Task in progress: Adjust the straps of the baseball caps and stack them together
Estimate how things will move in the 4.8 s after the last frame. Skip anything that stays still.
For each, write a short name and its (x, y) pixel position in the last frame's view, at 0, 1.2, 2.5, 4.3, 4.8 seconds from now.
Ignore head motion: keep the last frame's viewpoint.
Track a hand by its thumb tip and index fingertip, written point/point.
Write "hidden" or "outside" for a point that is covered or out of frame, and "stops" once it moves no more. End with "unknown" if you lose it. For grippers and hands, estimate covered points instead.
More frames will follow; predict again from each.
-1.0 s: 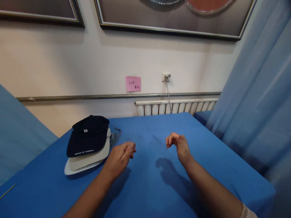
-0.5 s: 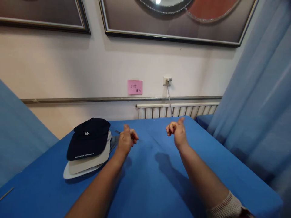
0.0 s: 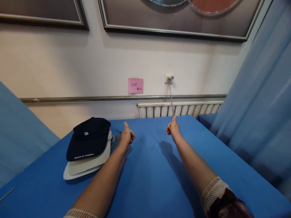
navy baseball cap: (90, 137) (90, 137) (90, 137) (147, 146) (150, 146)
left hand: (126, 123)/(133, 136) (131, 130)/(136, 144) (89, 161)/(83, 162) unknown
right hand: (175, 116)/(170, 128) (168, 123)/(164, 135) (159, 159)/(154, 161) (160, 144)/(161, 142) (162, 147)/(160, 145)

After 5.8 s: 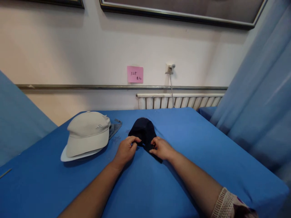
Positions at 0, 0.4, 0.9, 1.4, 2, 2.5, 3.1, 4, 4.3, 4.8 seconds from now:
navy baseball cap: (143, 131) (143, 131) (142, 131) (143, 132) (142, 134) (141, 134) (141, 134) (136, 134) stops
left hand: (135, 143)/(141, 142) (139, 146)/(144, 145) (140, 146)/(144, 141) (138, 148)/(140, 146) (141, 146)/(142, 144) (147, 163)/(149, 161) (144, 147)/(143, 147) (147, 145)/(146, 150) stops
right hand: (151, 152)/(151, 146) (154, 150)/(152, 146) (151, 145)/(152, 144) (158, 139)/(158, 141) (156, 144)/(155, 143) (157, 157)/(152, 154) (156, 157)/(150, 156) (152, 144)/(153, 140) (151, 148)/(152, 143) (150, 149)/(151, 144)

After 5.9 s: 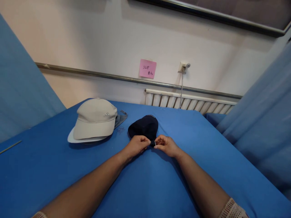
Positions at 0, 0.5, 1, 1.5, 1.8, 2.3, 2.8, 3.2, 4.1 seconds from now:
left hand: (152, 142)/(150, 146) (152, 143)/(150, 146) (153, 144)/(150, 147) (154, 145)/(152, 148) (151, 145)/(150, 147) (150, 147)/(149, 148) (151, 146)/(150, 149) (148, 147)/(148, 150) (154, 146)/(148, 151)
right hand: (154, 148)/(156, 144) (155, 148)/(156, 144) (156, 148)/(156, 145) (154, 149)/(154, 146) (154, 148)/(154, 146) (153, 149)/(154, 147) (152, 150)/(153, 148) (152, 151)/(152, 148) (150, 152)/(148, 147)

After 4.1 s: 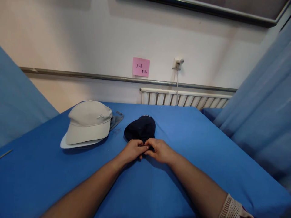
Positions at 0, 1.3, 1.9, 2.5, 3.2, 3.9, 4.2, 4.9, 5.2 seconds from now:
navy baseball cap: (140, 128) (147, 126) (147, 128) (146, 129) (147, 129) (147, 127) stops
left hand: (151, 146)/(145, 152) (146, 139)/(142, 143) (147, 145)/(143, 146) (146, 148)/(142, 145) (145, 147)/(144, 146) (147, 144)/(145, 142) (148, 143)/(147, 140) (148, 140)/(142, 138) (149, 140)/(142, 138)
right hand: (146, 153)/(145, 148) (159, 131)/(162, 132) (148, 143)/(152, 146) (150, 144)/(153, 146) (151, 138)/(156, 142) (149, 142)/(151, 142) (149, 142)/(151, 140) (148, 145)/(148, 141) (149, 140)/(150, 142)

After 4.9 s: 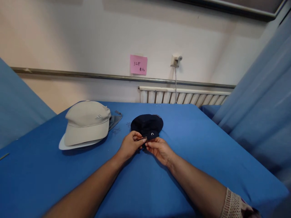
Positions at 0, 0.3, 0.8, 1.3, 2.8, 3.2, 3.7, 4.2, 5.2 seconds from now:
left hand: (147, 139)/(141, 138) (148, 139)/(142, 138) (148, 139)/(142, 137) (149, 140)/(143, 137) (146, 137)/(140, 140) (147, 139)/(144, 133) (142, 135)/(144, 131) (146, 142)/(145, 134) (147, 143)/(148, 144)
right hand: (148, 144)/(148, 140) (149, 140)/(149, 141) (149, 143)/(149, 142) (147, 140)/(148, 142) (157, 132)/(159, 134) (157, 132)/(160, 136) (152, 137)/(154, 134) (149, 140)/(147, 138) (149, 142)/(150, 144)

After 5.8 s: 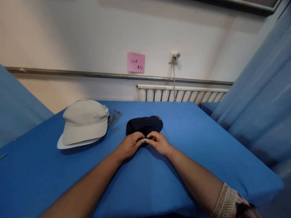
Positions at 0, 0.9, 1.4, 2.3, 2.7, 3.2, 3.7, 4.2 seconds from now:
left hand: (145, 140)/(144, 143) (145, 148)/(147, 145) (146, 149)/(147, 146) (144, 144)/(141, 144) (141, 146)/(141, 146) (142, 145)/(141, 146) stops
right hand: (146, 140)/(147, 141) (152, 151)/(151, 153) (151, 150)/(152, 152) (152, 150)/(149, 148) (153, 146)/(153, 143) (148, 145)/(151, 144) (145, 144)/(149, 147) (147, 142)/(154, 142)

